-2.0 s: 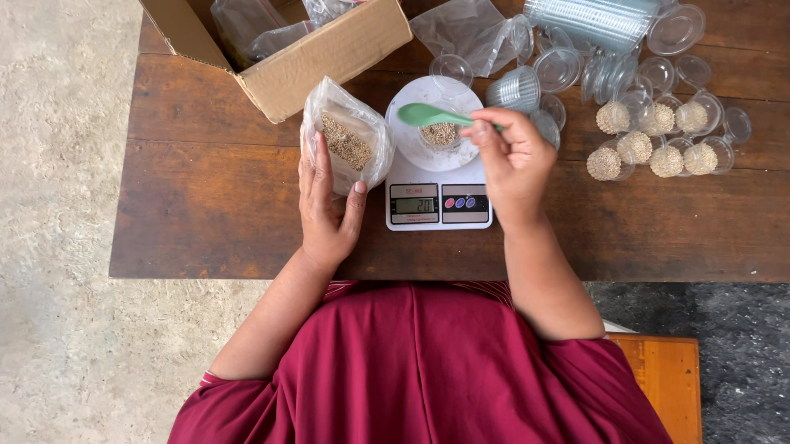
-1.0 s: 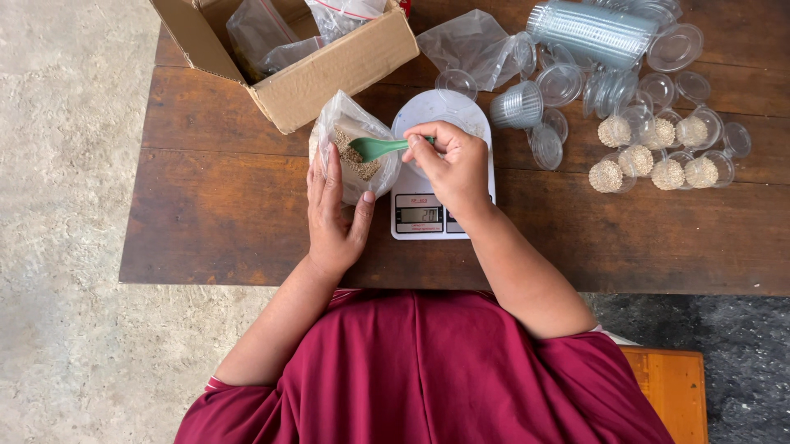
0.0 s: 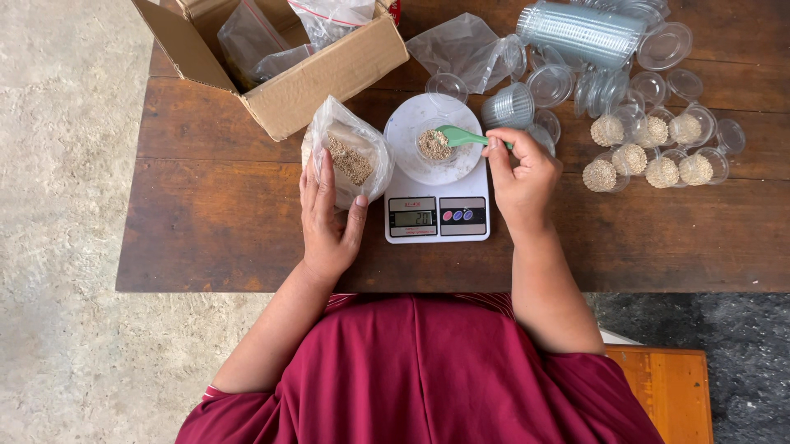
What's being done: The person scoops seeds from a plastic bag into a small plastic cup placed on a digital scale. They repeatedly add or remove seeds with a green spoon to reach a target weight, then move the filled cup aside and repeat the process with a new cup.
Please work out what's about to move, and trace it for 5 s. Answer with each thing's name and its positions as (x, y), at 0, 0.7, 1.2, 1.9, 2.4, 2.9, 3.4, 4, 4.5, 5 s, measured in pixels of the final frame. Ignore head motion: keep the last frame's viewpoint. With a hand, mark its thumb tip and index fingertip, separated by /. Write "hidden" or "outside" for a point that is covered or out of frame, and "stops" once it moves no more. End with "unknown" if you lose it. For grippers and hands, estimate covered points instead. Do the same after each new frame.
green plastic spoon: (469, 137) (455, 138) (381, 162) (375, 157) (434, 131) (476, 130) (472, 130) (464, 130) (458, 126) (366, 154)
right hand: (492, 137)/(484, 134) (476, 150)/(466, 146) (406, 165)/(398, 160) (406, 149)/(395, 146) (468, 125)/(459, 120) (502, 131)/(494, 125) (496, 131)/(487, 129) (490, 142)/(483, 136) (489, 136)/(481, 130) (389, 158)/(379, 154)

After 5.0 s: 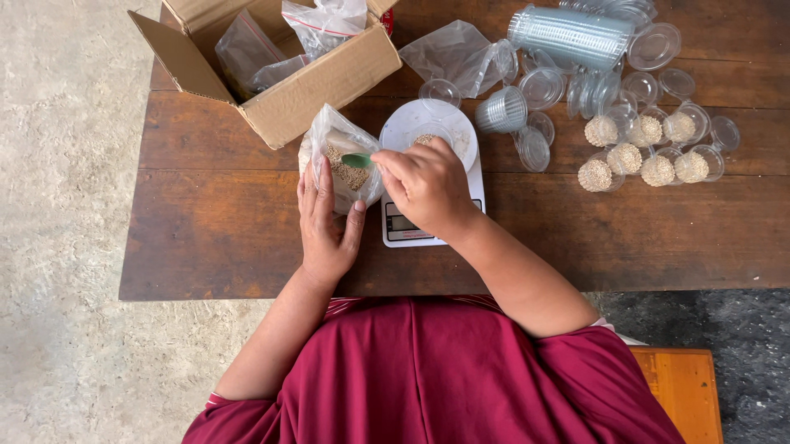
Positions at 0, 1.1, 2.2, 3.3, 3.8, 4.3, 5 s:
green plastic spoon: (360, 160) (430, 138) (461, 138) (403, 150) (363, 172) (380, 159) (469, 129)
right hand: (383, 164)/(373, 159) (463, 131)/(453, 126) (491, 133)/(481, 131) (435, 148)/(424, 144) (385, 170)/(377, 166) (409, 152)/(400, 150) (501, 128)/(493, 124)

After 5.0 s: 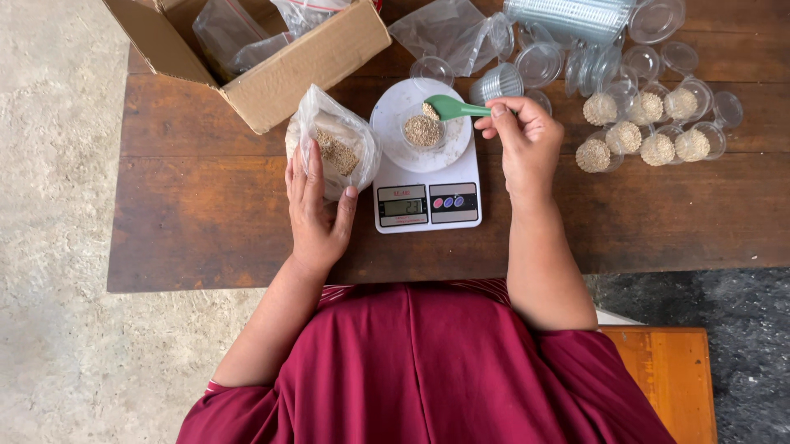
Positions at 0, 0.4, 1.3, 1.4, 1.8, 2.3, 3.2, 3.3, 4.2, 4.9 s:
green plastic spoon: (462, 109) (459, 111) (446, 113) (448, 109) (395, 134) (325, 137) (355, 143) (355, 144) (453, 121) (452, 123)
right hand: (495, 106)/(487, 103) (488, 108)/(479, 106) (476, 111)/(468, 109) (479, 113)/(471, 108) (428, 134)/(417, 129) (343, 142)/(331, 133) (378, 139)/(369, 137) (379, 139)/(369, 137) (484, 115)/(475, 113) (483, 126)/(476, 125)

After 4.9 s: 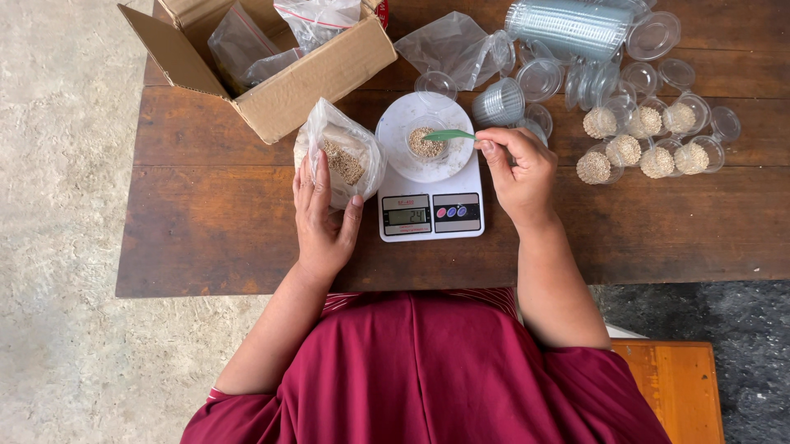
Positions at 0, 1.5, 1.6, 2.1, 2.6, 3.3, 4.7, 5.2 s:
green plastic spoon: (454, 134) (334, 150) (334, 152) (358, 143) (458, 125) (460, 128) (360, 151) (319, 141)
left hand: (360, 198)/(321, 156) (349, 194)/(305, 155) (349, 194)/(305, 155) (351, 195)/(309, 156) (356, 196)/(318, 156) (356, 195)/(319, 156) (347, 196)/(304, 159) (344, 194)/(303, 158)
right hand: (485, 137)/(477, 136) (350, 140)/(343, 140) (355, 140)/(343, 142) (384, 133)/(372, 133) (491, 122)/(481, 115) (490, 131)/(482, 128) (384, 155)/(375, 148) (337, 145)/(330, 140)

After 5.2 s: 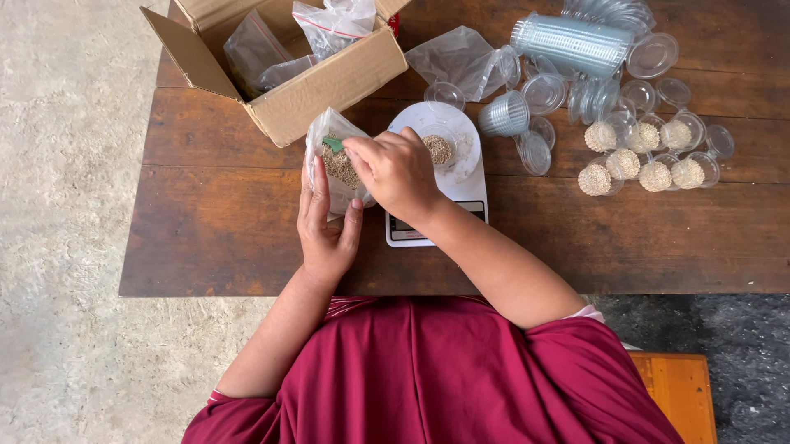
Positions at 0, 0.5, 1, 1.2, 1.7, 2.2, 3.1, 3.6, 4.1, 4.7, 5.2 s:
green plastic spoon: (334, 144) (356, 151) (375, 152) (422, 140) (455, 139) (457, 137) (343, 155) (358, 149) (386, 151) (466, 139) (470, 139)
right hand: (351, 149)/(345, 144) (376, 145)/(366, 148) (404, 145)/(394, 144) (455, 136)/(445, 131) (479, 152)/(474, 146) (486, 151)/(479, 145) (362, 153)/(360, 154) (381, 142)/(369, 143) (421, 146)/(409, 140) (500, 141)/(491, 133) (501, 145)/(493, 139)

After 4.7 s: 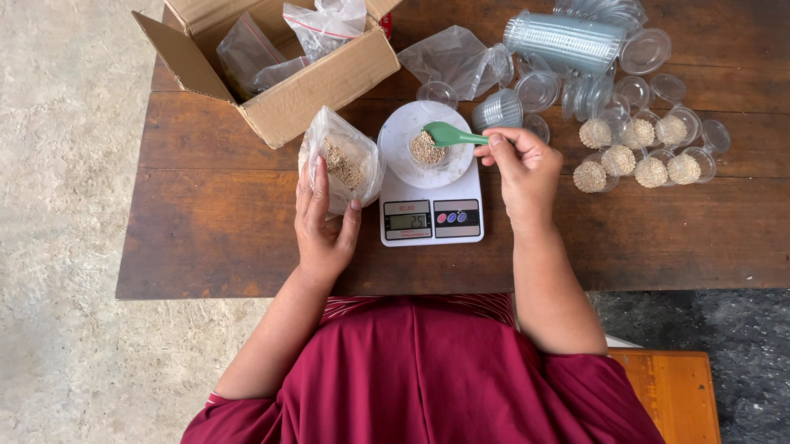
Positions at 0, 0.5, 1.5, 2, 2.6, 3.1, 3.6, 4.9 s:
green plastic spoon: (459, 136) (464, 137) (445, 136) (352, 154) (335, 152) (357, 148) (443, 132) (448, 135)
right hand: (493, 138)/(484, 130) (495, 141)/(486, 135) (478, 147)/(468, 141) (375, 151)/(364, 148) (353, 141)/(348, 146) (381, 137)/(369, 141) (480, 128)/(469, 121) (482, 143)/(478, 134)

